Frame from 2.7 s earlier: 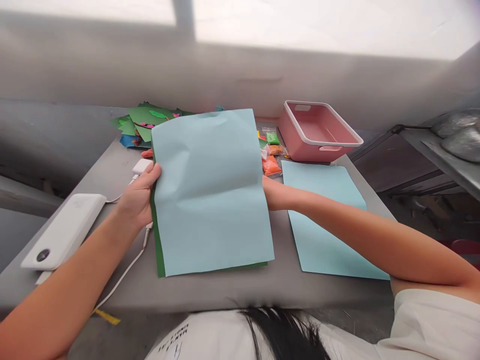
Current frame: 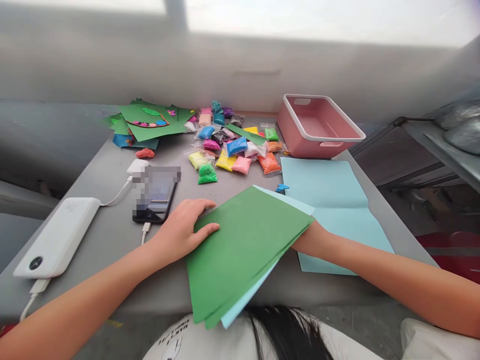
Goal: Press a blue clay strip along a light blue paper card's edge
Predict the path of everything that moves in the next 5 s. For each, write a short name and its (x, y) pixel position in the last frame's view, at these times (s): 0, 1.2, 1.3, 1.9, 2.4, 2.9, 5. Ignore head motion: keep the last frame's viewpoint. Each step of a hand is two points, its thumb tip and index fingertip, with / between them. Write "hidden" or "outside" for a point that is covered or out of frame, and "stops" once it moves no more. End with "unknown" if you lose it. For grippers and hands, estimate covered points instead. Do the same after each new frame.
stack of green and light blue paper: (244, 250) (213, 202) (213, 207) (199, 169) (258, 60) (255, 79) (262, 81)
light blue paper sheet: (332, 208) (332, 208) (332, 208) (332, 208) (332, 208) (332, 208) (253, 260)
left hand: (217, 227)/(216, 213) (213, 221)/(203, 208) (213, 221)/(205, 213) (191, 201)/(186, 184) (186, 195)/(184, 180) (190, 197)/(190, 183) (194, 190)/(207, 188)
right hand: (269, 227)/(263, 229) (236, 220)/(233, 192) (233, 222)/(230, 193) (230, 174)/(222, 167) (273, 80)/(274, 70) (269, 88)/(289, 61) (272, 199)/(274, 186)

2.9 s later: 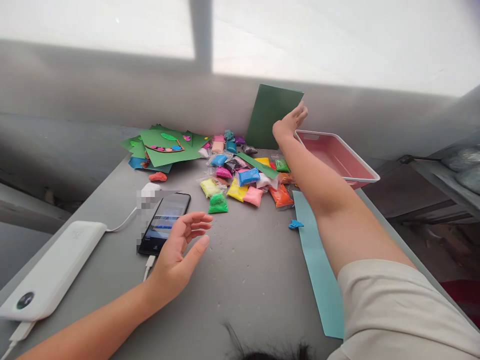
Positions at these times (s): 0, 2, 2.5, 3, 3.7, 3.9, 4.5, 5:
stack of green and light blue paper: (270, 116) (280, 121) stops
light blue paper sheet: (319, 260) (268, 311) (244, 276) (242, 265) (258, 272) (257, 269) (257, 269) (254, 264)
left hand: (204, 234)/(204, 217) (218, 241)/(222, 224) (218, 234)/(210, 218) (222, 248)/(214, 219) (241, 313)/(253, 284) (240, 317)/(257, 283) (240, 319)/(254, 282) (251, 351)/(254, 280)
right hand: (282, 124)/(302, 103) (291, 245)/(291, 227) outside/(252, 349) unknown

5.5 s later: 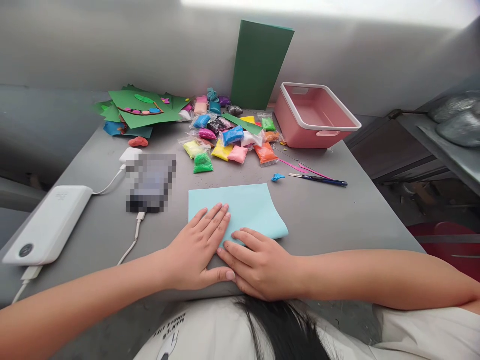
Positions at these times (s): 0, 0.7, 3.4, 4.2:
light blue paper sheet: (237, 213) (235, 215) (217, 221) (222, 247)
small blue clay lump: (278, 177) (278, 177) (278, 169) (283, 169)
left hand: (233, 277)/(232, 218) (222, 244)/(235, 219) (211, 176)/(202, 179) (225, 189)/(225, 190)
right hand: (230, 273)/(218, 252) (283, 260)/(272, 245) (279, 172)/(274, 172) (232, 187)/(231, 189)

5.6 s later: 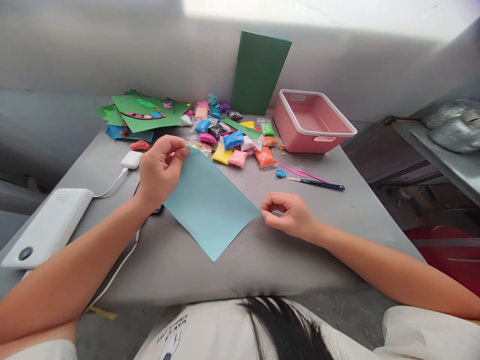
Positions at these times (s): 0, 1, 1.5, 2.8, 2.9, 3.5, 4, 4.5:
light blue paper sheet: (210, 202) (189, 199) (215, 189) (219, 184) (218, 187) (216, 193) (234, 201) (190, 255)
left hand: (187, 148)/(186, 153) (141, 130)/(174, 138) (205, 167)/(203, 160) (201, 163)/(201, 152) (203, 165)/(203, 155) (188, 156)/(205, 147) (156, 136)/(191, 136) (220, 170)/(231, 142)
right hand: (267, 216)/(268, 218) (221, 186)/(227, 177) (239, 167)/(241, 165) (245, 164)/(240, 166) (242, 169)/(245, 161) (266, 144)/(243, 174) (258, 151)/(250, 153) (260, 168)/(261, 148)

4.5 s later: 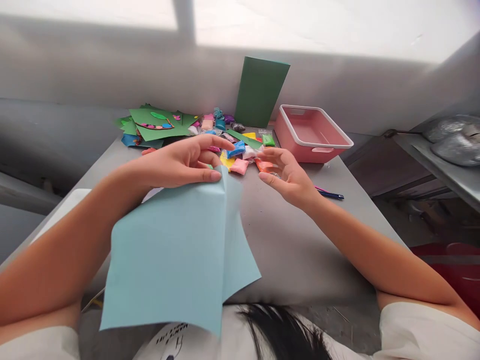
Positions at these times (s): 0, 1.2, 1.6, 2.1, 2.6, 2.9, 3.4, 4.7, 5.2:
light blue paper sheet: (191, 250) (233, 235) (233, 235) (231, 233) (231, 235) (219, 229) (228, 243) (234, 218) (235, 209)
left hand: (221, 175)/(232, 151) (225, 185)/(218, 188) (226, 185)/(220, 188) (225, 177)/(220, 182) (226, 173)/(222, 179) (219, 181)/(210, 184) (217, 190)/(209, 195) unknown
right hand: (258, 174)/(259, 157) (229, 183)/(232, 185) (232, 181)/(233, 185) (230, 176)/(235, 179) (228, 174)/(233, 176) (242, 187)/(252, 185) (260, 196)/(268, 201) (276, 182)/(284, 186) (277, 182)/(276, 177)

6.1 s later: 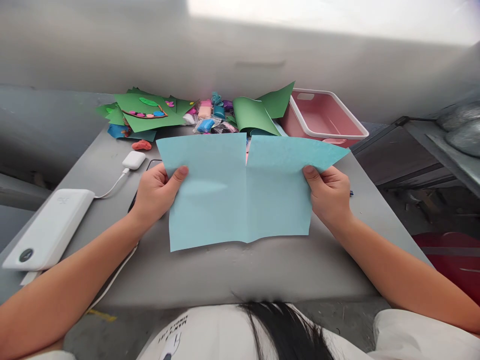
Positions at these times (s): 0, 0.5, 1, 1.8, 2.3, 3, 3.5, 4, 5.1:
stack of green and light blue paper: (261, 113) (261, 113) (261, 113) (261, 113) (261, 113) (261, 113) (261, 113) (255, 108) (266, 62)
light blue paper sheet: (245, 190) (246, 188) (244, 189) (248, 179) (247, 180) (250, 210) (246, 222) stops
light blue paper half sheet: hidden hidden hidden hidden hidden (146, 121) (176, 141) (182, 146) (204, 169)
left hand: (190, 166)/(185, 178) (189, 166)/(186, 174) (184, 162)/(184, 166) (190, 169)/(190, 170) (181, 167)/(176, 175) (135, 145)/(139, 146) (160, 156)/(162, 154) (160, 157)/(164, 154) (186, 173)/(183, 167)
right hand: (304, 167)/(300, 172) (306, 167)/(303, 172) (313, 163)/(306, 165) (313, 163)/(310, 172) (320, 166)/(314, 178) (271, 195)/(269, 180) (264, 146)/(261, 132) (266, 143)/(253, 120) (297, 84)/(288, 68)

